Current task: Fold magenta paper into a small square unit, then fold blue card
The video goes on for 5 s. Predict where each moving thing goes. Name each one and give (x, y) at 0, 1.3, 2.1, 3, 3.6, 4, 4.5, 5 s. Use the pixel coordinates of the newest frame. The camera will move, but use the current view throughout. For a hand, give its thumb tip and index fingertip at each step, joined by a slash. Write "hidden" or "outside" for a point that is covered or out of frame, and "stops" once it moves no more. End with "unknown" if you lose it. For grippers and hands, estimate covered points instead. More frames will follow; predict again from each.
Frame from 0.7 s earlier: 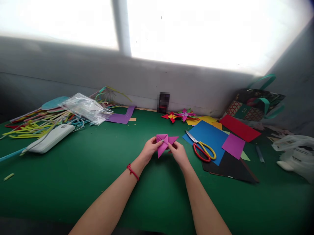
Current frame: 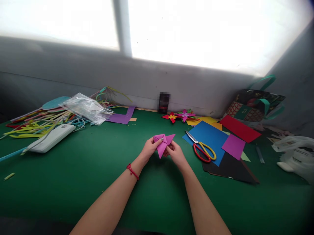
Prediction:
folded magenta paper: (163, 143) (166, 142) (166, 142) (167, 143) (167, 142) (168, 141) (166, 134) (168, 136)
left hand: (163, 139)/(163, 139) (166, 140)/(167, 151) (168, 145)/(165, 152) (162, 138)/(162, 144) (159, 134)/(162, 143) (161, 136)/(160, 145) (160, 135)/(161, 139) (167, 143)/(167, 141)
right hand: (164, 144)/(164, 144) (168, 141)/(169, 150) (170, 140)/(169, 151) (170, 141)/(169, 149) (172, 141)/(170, 148) (175, 138)/(173, 145) (173, 141)/(170, 140) (173, 140)/(173, 143)

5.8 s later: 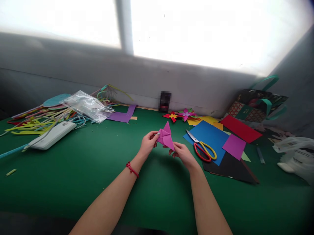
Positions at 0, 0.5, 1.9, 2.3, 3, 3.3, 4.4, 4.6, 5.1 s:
folded magenta paper: (166, 136) (168, 143) (169, 142) (169, 141) (167, 137) (168, 139) (166, 143) (166, 143) (170, 139)
left hand: (160, 134)/(161, 135) (162, 136)/(163, 134) (162, 135)/(162, 142) (161, 134)/(162, 142) (161, 135)/(161, 132) (162, 136)/(163, 133) (162, 137)/(164, 141) stops
right hand: (173, 142)/(167, 143) (172, 141)/(169, 143) (175, 139)/(175, 148) (174, 139)/(172, 144) (178, 137)/(176, 132) (173, 139)/(171, 139) (169, 141)/(168, 141) (170, 141)/(168, 141) (177, 138)/(174, 138)

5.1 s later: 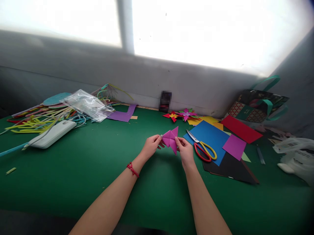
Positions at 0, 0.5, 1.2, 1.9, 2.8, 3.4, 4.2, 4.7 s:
folded magenta paper: (171, 139) (171, 139) (166, 142) (165, 136) (167, 135) (170, 147) stops
left hand: (163, 136)/(164, 142) (164, 137)/(165, 142) (163, 136)/(163, 137) (161, 135)/(162, 136) (163, 136)/(162, 137) (168, 145)/(166, 146) (169, 147)/(170, 148) (169, 143)/(166, 144)
right hand: (177, 138)/(174, 138) (176, 138)/(174, 138) (171, 140)/(169, 140) (172, 140)/(170, 136) (175, 140)/(172, 136) (174, 142)/(172, 144) (174, 141)/(172, 145) (174, 145)/(171, 143)

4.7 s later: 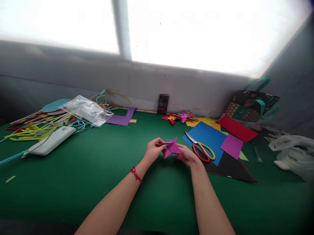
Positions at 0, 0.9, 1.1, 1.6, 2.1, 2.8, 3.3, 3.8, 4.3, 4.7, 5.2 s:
folded magenta paper: (171, 148) (164, 144) (160, 138) (151, 143) (166, 155) (168, 152) (174, 155) (172, 158) (166, 149) (162, 141) (164, 141)
left hand: (168, 145)/(165, 146) (160, 137)/(167, 143) (159, 136)/(162, 136) (153, 133)/(155, 136) (171, 148)/(174, 150) (170, 148)/(173, 152) (177, 153)/(172, 160) (178, 153)/(176, 159) (167, 141)/(168, 149) (159, 136)/(160, 138) (161, 138)/(161, 138)
right hand: (173, 146)/(170, 145) (169, 143)/(169, 134) (173, 141)/(171, 133) (168, 150)/(162, 148) (170, 142)/(168, 145) (180, 137)/(175, 136) (187, 137)/(180, 141) (189, 136)/(181, 141) (171, 140)/(168, 140) (170, 145)/(167, 137) (166, 148)/(166, 141)

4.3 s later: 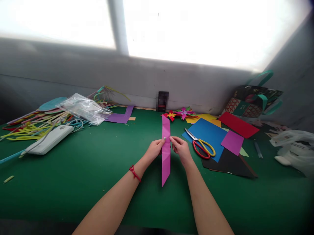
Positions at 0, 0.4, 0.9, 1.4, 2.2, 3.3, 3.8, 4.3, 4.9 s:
folded magenta paper: (166, 147) (161, 138) (163, 138) (163, 135) (161, 136) (171, 137) (176, 140) (173, 138) (177, 137)
left hand: (167, 138)/(168, 147) (158, 134)/(159, 135) (160, 136)/(160, 136) (163, 136)/(163, 136) (159, 133)/(163, 137) (151, 130)/(162, 134) (167, 146)/(171, 138) (159, 134)/(167, 135) (164, 139)/(164, 135)
right hand: (171, 138)/(168, 137) (170, 142)/(166, 135) (166, 145)/(166, 138) (171, 138)/(168, 132) (173, 137)/(169, 138) (180, 135)/(179, 137) (176, 138)/(176, 141) (176, 136)/(176, 138) (181, 135)/(179, 139)

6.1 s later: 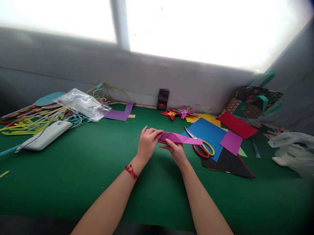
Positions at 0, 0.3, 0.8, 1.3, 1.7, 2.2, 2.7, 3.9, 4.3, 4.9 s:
folded magenta paper: (173, 138) (175, 139) (172, 136) (168, 135) (166, 137) (165, 137) stops
left hand: (160, 134)/(164, 132) (160, 136)/(164, 135) (156, 132)/(160, 130) (162, 133)/(163, 129) (165, 135)/(166, 135) (166, 136)/(167, 143) (161, 132)/(164, 141) (164, 136)/(166, 144) (166, 140)/(168, 145) (166, 139)/(169, 142)
right hand: (168, 138)/(164, 134) (175, 135)/(170, 133) (174, 135)/(171, 130) (174, 134)/(172, 131) (170, 137)/(167, 135) (169, 138)/(168, 131) (170, 138)/(168, 133) (169, 144)/(165, 136) (170, 149)/(163, 140) (170, 150)/(164, 139)

